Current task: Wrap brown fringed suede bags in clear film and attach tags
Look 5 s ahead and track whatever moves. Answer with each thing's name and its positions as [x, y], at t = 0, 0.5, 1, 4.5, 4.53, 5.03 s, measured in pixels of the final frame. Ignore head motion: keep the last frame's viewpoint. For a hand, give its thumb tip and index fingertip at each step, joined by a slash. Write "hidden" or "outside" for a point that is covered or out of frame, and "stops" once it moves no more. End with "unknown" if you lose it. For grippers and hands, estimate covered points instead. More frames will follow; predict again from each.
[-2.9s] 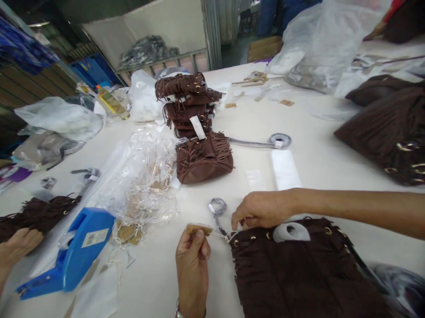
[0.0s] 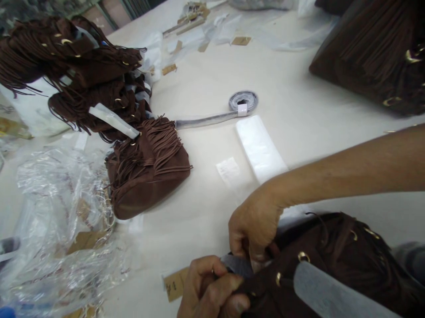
brown fringed suede bag: [332, 283] [328, 292] [325, 301] [349, 302] [346, 303] [327, 290]

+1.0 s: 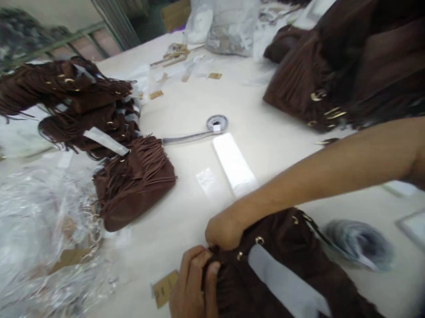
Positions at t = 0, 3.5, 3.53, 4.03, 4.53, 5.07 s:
brown fringed suede bag: [286, 278] [295, 271] [294, 273] [286, 269] [278, 265] outside
right hand: [201, 255]/[203, 251] [308, 275]/[276, 253] [313, 282]/[279, 256] unknown

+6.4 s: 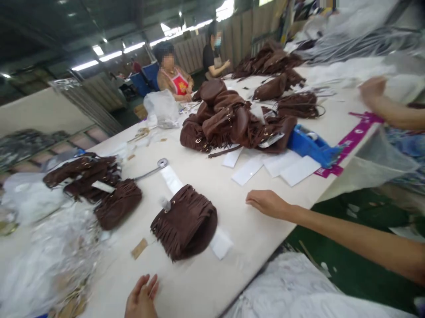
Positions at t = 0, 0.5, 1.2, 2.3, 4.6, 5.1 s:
brown fringed suede bag: [185, 223] [183, 225] [178, 222] [177, 234] [173, 240] [181, 238]
long white foam strip: [173, 182] [173, 182] [210, 232] [217, 235] [170, 195] [170, 195]
left hand: [145, 285]/[146, 278] [203, 255]/[197, 239] [191, 247]/[192, 234] [186, 269]/[191, 253] [195, 243]/[195, 230] [156, 229]/[165, 224]
right hand: [247, 204]/[247, 206] [223, 252]/[216, 234] [216, 267]/[212, 251] [211, 276]/[209, 260] unknown

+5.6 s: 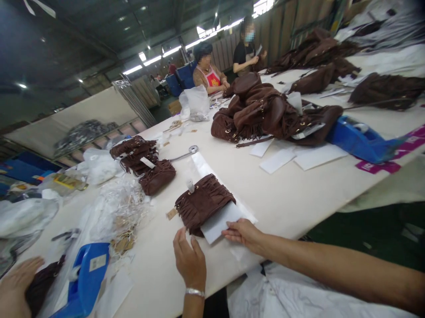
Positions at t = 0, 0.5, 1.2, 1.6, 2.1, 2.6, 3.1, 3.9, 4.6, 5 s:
white rectangular foam sheet: [221, 223] [224, 218] [227, 215] [224, 224] [220, 228] [214, 227] [209, 224] [203, 226] [207, 236] [207, 237]
left hand: [196, 237]/[190, 225] [220, 238]/[222, 224] [217, 237]/[223, 222] [223, 232]/[221, 220] [222, 232]/[220, 228] [210, 239]/[208, 235] [208, 233]/[212, 239] [211, 224]/[211, 226] [209, 226]/[212, 227] [209, 227]/[214, 227]
right hand: [226, 224]/[230, 225] [226, 219]/[229, 225] [230, 226]/[230, 228] [217, 216]/[217, 215] [225, 226]/[225, 223] [222, 220]/[221, 218] [219, 217]/[217, 213] [214, 219]/[215, 216] [221, 228]/[221, 228] [211, 225]/[214, 223]

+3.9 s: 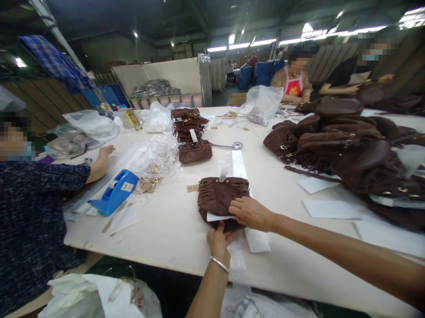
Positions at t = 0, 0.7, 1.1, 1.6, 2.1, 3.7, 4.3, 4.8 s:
white rectangular foam sheet: [220, 217] [217, 227] [217, 228] [218, 225] stops
left hand: [225, 220]/[223, 221] [225, 222]/[225, 224] [224, 222]/[225, 225] [201, 227]/[203, 226] [203, 220]/[207, 217] [200, 222]/[201, 220] [201, 219]/[205, 216] [210, 223]/[205, 227]
right hand: [233, 218]/[234, 217] [233, 230]/[233, 230] [226, 221]/[229, 221] [217, 208]/[215, 211] [216, 209]/[214, 211] [216, 216]/[213, 217] [221, 209]/[221, 212] [217, 219]/[210, 209]

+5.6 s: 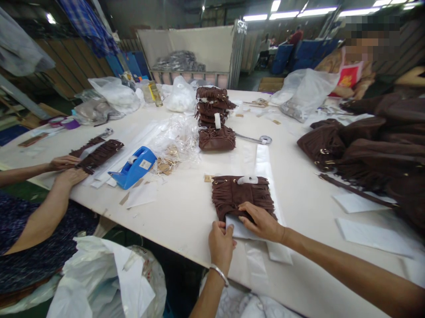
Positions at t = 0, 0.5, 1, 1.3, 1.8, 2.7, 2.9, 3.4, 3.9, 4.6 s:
brown fringed suede bag: [242, 199] [243, 198] [243, 201] [243, 200] [242, 201] [249, 199] [248, 198] [250, 200] [254, 200] [256, 204]
white rectangular foam sheet: [240, 230] [241, 230] [237, 232] [266, 235] stops
long white foam strip: [265, 170] [265, 170] [265, 170] [265, 170] [265, 170] [265, 170] [265, 170] [265, 170] [276, 194] [279, 197]
left hand: [231, 223]/[227, 226] [229, 226]/[227, 229] [223, 223]/[219, 219] [219, 220]/[223, 211] [218, 214]/[222, 212] [248, 208]/[251, 191] [251, 211]/[251, 192] [253, 215]/[254, 196] [250, 213]/[253, 197] [254, 221]/[254, 198]
right hand: [243, 219]/[239, 212] [244, 222]/[239, 215] [243, 228]/[238, 221] [246, 228]/[240, 219] [240, 233]/[237, 222] [263, 178]/[262, 190] [259, 181]/[263, 187] [288, 198]/[285, 194] [280, 225]/[278, 219] [286, 233]/[281, 230]

